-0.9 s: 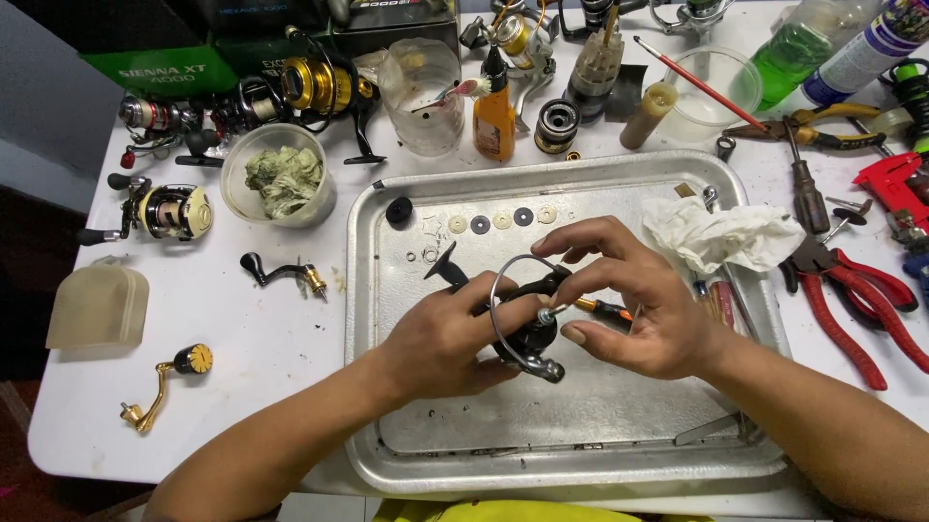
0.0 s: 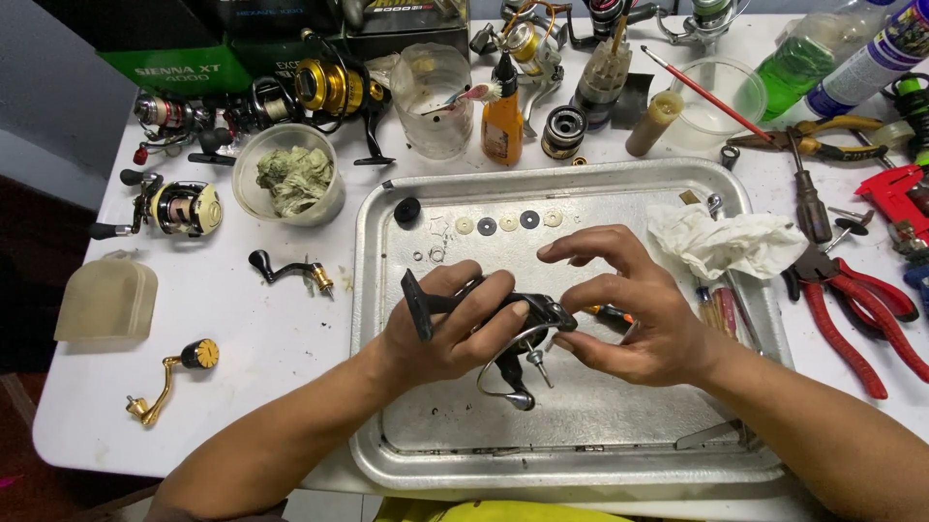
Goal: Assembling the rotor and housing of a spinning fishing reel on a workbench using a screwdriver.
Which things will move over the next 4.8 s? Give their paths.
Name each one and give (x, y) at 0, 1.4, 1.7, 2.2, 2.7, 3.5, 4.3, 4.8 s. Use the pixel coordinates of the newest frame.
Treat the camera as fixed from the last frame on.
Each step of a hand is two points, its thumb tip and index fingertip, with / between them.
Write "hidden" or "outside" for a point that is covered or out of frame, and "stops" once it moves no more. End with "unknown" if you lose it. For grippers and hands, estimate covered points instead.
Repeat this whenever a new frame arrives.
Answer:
black spinning reel body: (508, 328) (511, 286) (513, 290) (513, 293) (487, 251) (462, 230) (425, 226) (422, 228)
crumpled white tissue: (724, 242) (724, 242) (724, 242) (724, 242) (724, 242) (617, 260) (608, 260) (608, 260)
large red-handled combination pliers: (842, 297) (842, 297) (842, 297) (842, 297) (842, 297) (842, 297) (842, 297) (807, 321)
left hand: (518, 315)/(529, 313) (523, 326)/(535, 262) (525, 335)/(535, 269) (523, 339)/(536, 273) (506, 288)/(511, 229) (487, 268)/(487, 202) (448, 263)/(448, 208) (444, 265)/(443, 210)
right hand: (554, 334)/(557, 311) (547, 301)/(543, 279) (543, 308)/(535, 285) (540, 311)/(532, 277) (596, 246)/(598, 210) (638, 276)/(631, 259) (890, 224)/(893, 215) (794, 280)/(810, 253)

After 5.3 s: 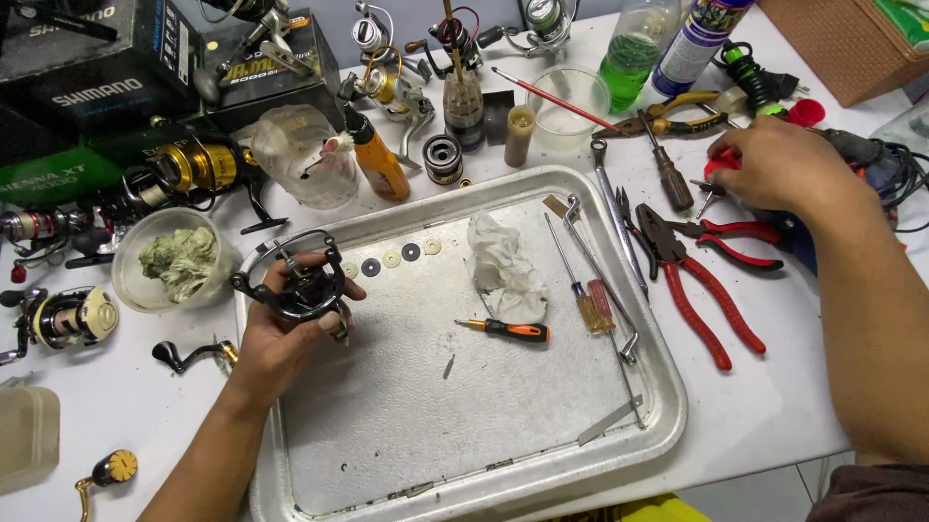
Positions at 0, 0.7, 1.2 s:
right hand: (713, 173)/(727, 154) (781, 225)/(821, 203) (778, 214)/(787, 197)

